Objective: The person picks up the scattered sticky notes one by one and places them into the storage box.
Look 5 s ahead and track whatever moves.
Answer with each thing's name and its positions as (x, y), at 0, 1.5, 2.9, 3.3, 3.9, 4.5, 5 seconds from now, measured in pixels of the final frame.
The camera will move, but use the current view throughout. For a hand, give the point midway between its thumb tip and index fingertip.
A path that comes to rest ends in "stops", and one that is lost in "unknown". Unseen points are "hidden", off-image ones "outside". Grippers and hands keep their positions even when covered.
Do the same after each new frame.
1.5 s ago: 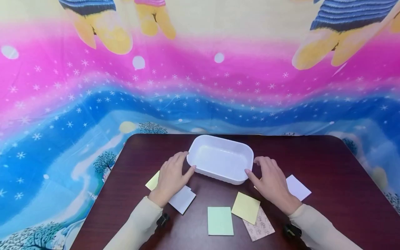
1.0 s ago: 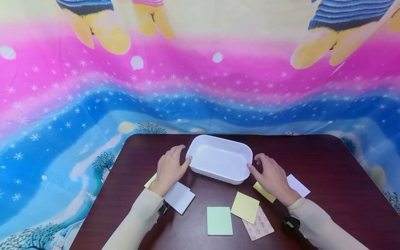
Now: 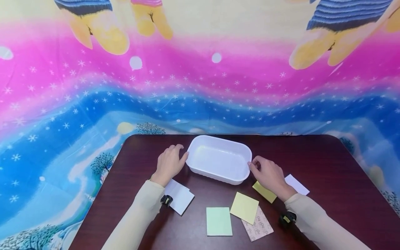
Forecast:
left hand: (187, 151) (187, 159) (188, 164) stops
right hand: (252, 166) (252, 164) (252, 158) stops

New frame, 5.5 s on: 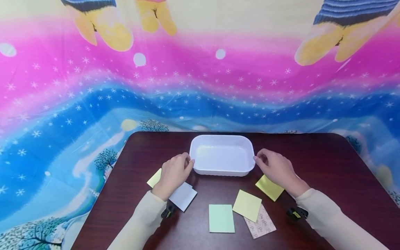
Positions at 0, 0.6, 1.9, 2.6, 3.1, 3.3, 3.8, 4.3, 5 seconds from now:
left hand: (193, 162) (198, 166) (211, 187) (219, 197) (224, 198) (226, 197) (229, 196) (232, 195) (238, 197)
right hand: (258, 159) (257, 167) (258, 188) (262, 192) (271, 189) (275, 188) (284, 183) (297, 183) (304, 188)

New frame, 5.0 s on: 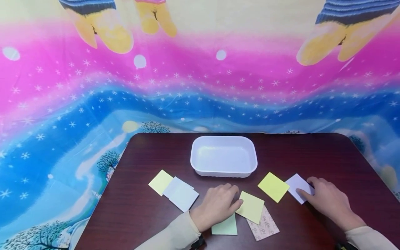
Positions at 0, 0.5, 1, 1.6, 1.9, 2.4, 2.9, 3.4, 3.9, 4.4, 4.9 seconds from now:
lavender sticky note pad: (300, 189) (300, 189) (300, 188) (300, 187) (300, 185) (303, 183) (301, 179) (300, 178) (296, 175) (292, 174) (288, 171)
left hand: (240, 199) (240, 200) (240, 201) (240, 200) (239, 202) (240, 202) (240, 199) (240, 197) (239, 195) (236, 193) (234, 190)
right hand: (306, 189) (305, 191) (307, 191) (308, 187) (311, 183) (311, 179) (310, 177) (308, 175) (305, 173) (301, 171) (296, 169)

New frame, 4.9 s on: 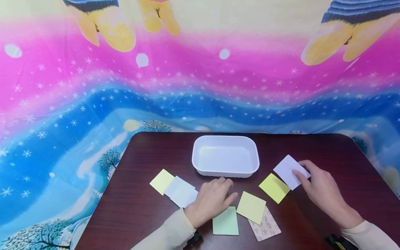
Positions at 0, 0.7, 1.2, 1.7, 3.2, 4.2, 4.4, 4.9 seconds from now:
lavender sticky note pad: (291, 172) (280, 167) (273, 165) (266, 162) (247, 155) (238, 153) (237, 154) (234, 158)
left hand: (236, 191) (232, 188) (229, 187) (226, 187) (220, 186) stops
right hand: (299, 169) (287, 165) (280, 163) (271, 160) (252, 153) (241, 149) (241, 150) (239, 155)

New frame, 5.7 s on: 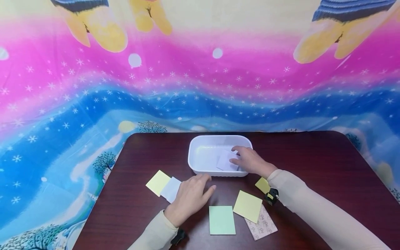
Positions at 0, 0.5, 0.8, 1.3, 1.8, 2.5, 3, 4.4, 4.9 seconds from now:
left hand: (214, 184) (215, 184) (215, 184) (215, 183) (215, 182) (212, 185) (213, 190) (211, 198) (209, 197)
right hand: (233, 157) (232, 157) (231, 156) (233, 157) (235, 161) (241, 171) (245, 178) (245, 195) (239, 199)

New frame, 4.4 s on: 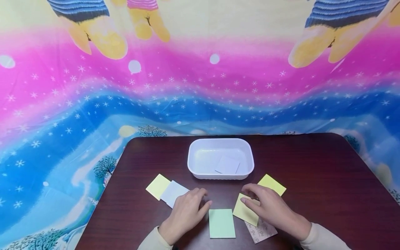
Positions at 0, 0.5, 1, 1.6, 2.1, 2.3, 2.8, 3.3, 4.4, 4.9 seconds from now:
left hand: (211, 200) (209, 199) (206, 197) (200, 198) (196, 196) (194, 196) (187, 193) (178, 191) (160, 186) (157, 184)
right hand: (244, 197) (239, 201) (234, 201) (229, 201) (227, 200) (227, 199) (224, 199) (221, 198) (216, 200) (213, 201)

